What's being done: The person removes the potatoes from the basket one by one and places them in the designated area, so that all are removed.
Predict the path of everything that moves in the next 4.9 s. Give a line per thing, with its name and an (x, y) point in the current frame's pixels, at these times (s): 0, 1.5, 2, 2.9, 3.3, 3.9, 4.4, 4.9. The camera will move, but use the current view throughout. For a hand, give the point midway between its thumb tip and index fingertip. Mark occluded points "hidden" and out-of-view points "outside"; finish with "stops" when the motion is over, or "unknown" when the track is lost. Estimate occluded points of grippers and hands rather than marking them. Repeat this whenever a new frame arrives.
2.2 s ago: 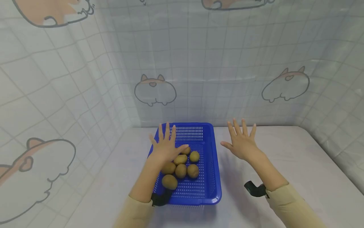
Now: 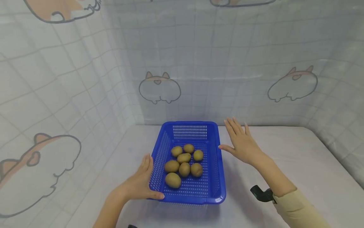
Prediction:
right hand: (218, 134) (200, 139) (189, 138) (165, 145) (159, 149) (158, 161) (160, 177) (165, 185)

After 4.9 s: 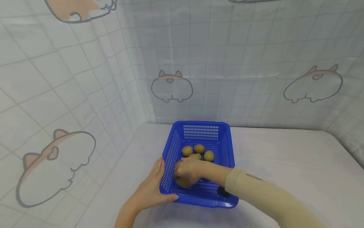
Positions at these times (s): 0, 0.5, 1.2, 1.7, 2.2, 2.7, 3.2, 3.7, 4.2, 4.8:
large yellowish potato: (183, 181) (182, 179) (181, 151) (193, 140) (206, 134) (222, 130) (237, 127) (252, 127) (259, 128) (262, 131)
right hand: (176, 185) (174, 180) (172, 155) (184, 144) (198, 138) (213, 134) (229, 130) (244, 130) (252, 131) (255, 134)

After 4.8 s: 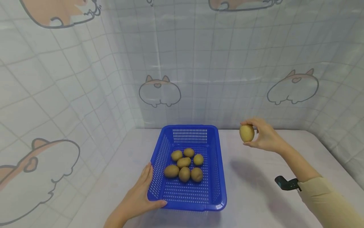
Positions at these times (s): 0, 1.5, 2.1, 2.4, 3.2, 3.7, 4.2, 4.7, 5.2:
large yellowish potato: (247, 133) (233, 154) stops
right hand: (241, 136) (228, 155) (227, 155) (228, 154) (238, 143) (234, 138) (225, 137) (215, 139) (202, 142)

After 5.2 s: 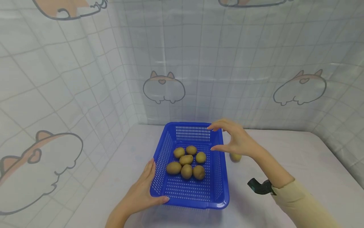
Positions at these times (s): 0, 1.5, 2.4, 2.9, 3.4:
right hand: (206, 140) (175, 148) (169, 150) (164, 156) (163, 161)

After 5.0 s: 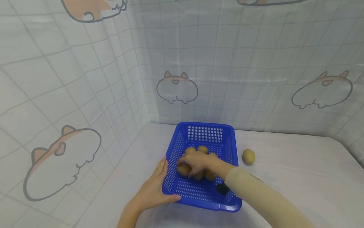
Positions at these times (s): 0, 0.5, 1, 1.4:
large brownish potato: (184, 169) (184, 172) (185, 166) (186, 150)
right hand: (177, 173) (177, 176) (178, 169) (178, 154)

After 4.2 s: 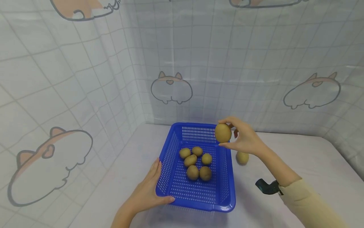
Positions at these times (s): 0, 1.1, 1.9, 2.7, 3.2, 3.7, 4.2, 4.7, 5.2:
large brownish potato: (223, 133) (244, 136) (251, 140) (253, 146) (251, 155) (253, 158) (255, 158) stops
right hand: (216, 135) (238, 138) (245, 141) (248, 148) (246, 157) (247, 160) (250, 160) stops

